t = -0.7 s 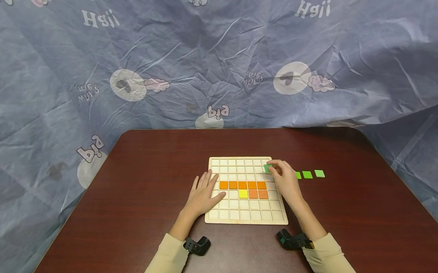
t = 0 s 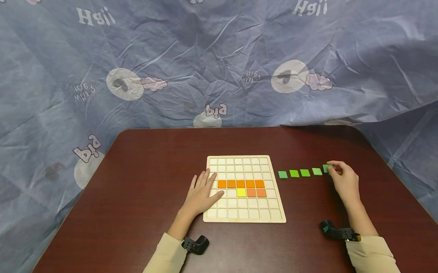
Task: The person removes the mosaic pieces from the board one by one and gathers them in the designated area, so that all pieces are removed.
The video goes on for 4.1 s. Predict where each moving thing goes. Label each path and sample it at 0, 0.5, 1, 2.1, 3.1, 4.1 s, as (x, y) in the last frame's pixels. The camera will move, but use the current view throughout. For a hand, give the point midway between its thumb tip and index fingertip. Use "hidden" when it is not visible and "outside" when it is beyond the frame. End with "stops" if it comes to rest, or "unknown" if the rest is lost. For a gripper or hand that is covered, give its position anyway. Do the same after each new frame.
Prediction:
right hand: (333, 164) (335, 167) (335, 167) (321, 163) (265, 181) (263, 183)

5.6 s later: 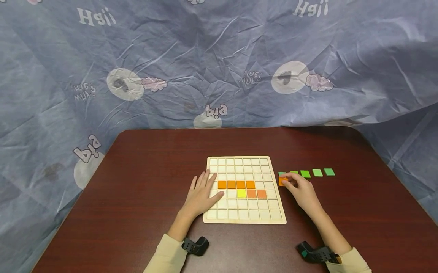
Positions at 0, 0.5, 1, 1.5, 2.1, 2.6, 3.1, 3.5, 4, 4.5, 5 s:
orange square tile: (250, 185) (250, 185) (250, 185) (250, 185) (250, 185) (250, 185) (250, 185) (250, 184) (252, 183) (276, 175) (297, 180)
right hand: (286, 180) (290, 186) (290, 186) (292, 182) (271, 180) (254, 181) (253, 184) (254, 184) (255, 181) (280, 174) (300, 177)

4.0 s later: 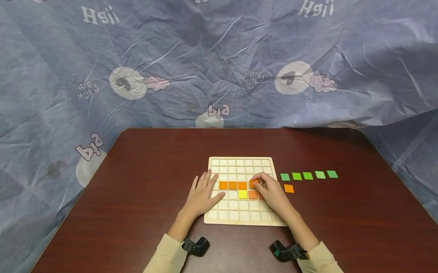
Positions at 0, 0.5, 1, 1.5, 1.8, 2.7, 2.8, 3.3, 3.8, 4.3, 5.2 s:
orange square tile: (254, 184) (279, 176) (300, 181) (300, 187) stops
right hand: (257, 182) (282, 175) (303, 179) (304, 183) (304, 183) (304, 184) (305, 183) (310, 178) (287, 177) (255, 180) (247, 185)

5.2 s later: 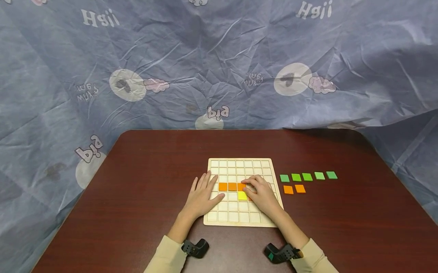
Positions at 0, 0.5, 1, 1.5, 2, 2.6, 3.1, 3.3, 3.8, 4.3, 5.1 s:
orange square tile: (242, 187) (242, 187) (242, 186) (242, 187) (243, 187) (248, 182) (270, 182) (282, 182) (304, 185) (311, 186) (310, 188)
right hand: (247, 186) (247, 186) (248, 187) (248, 187) (248, 187) (253, 180) (278, 181) (289, 181) (311, 182) (318, 183) (317, 184)

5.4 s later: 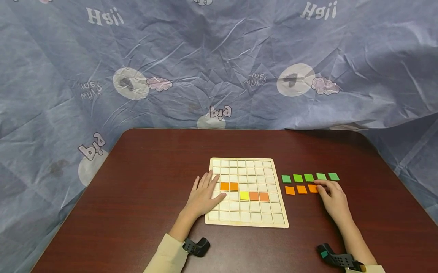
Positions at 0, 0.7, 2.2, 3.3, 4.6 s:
right hand: (322, 184) (322, 183) (271, 187) (239, 184) (238, 186)

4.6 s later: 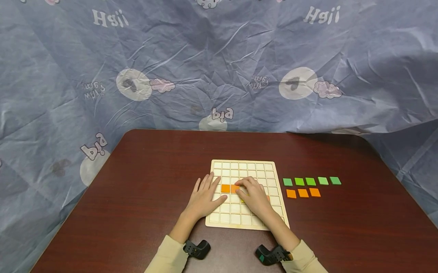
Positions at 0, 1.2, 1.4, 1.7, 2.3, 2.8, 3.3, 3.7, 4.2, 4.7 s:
orange square tile: (235, 189) (237, 187) (246, 183) (267, 181) (309, 181) (327, 186) (330, 189) (329, 190) (327, 191) hidden
right hand: (240, 188) (243, 185) (251, 182) (272, 180) (315, 179) (332, 183) (335, 187) (334, 188) (335, 183) (307, 177)

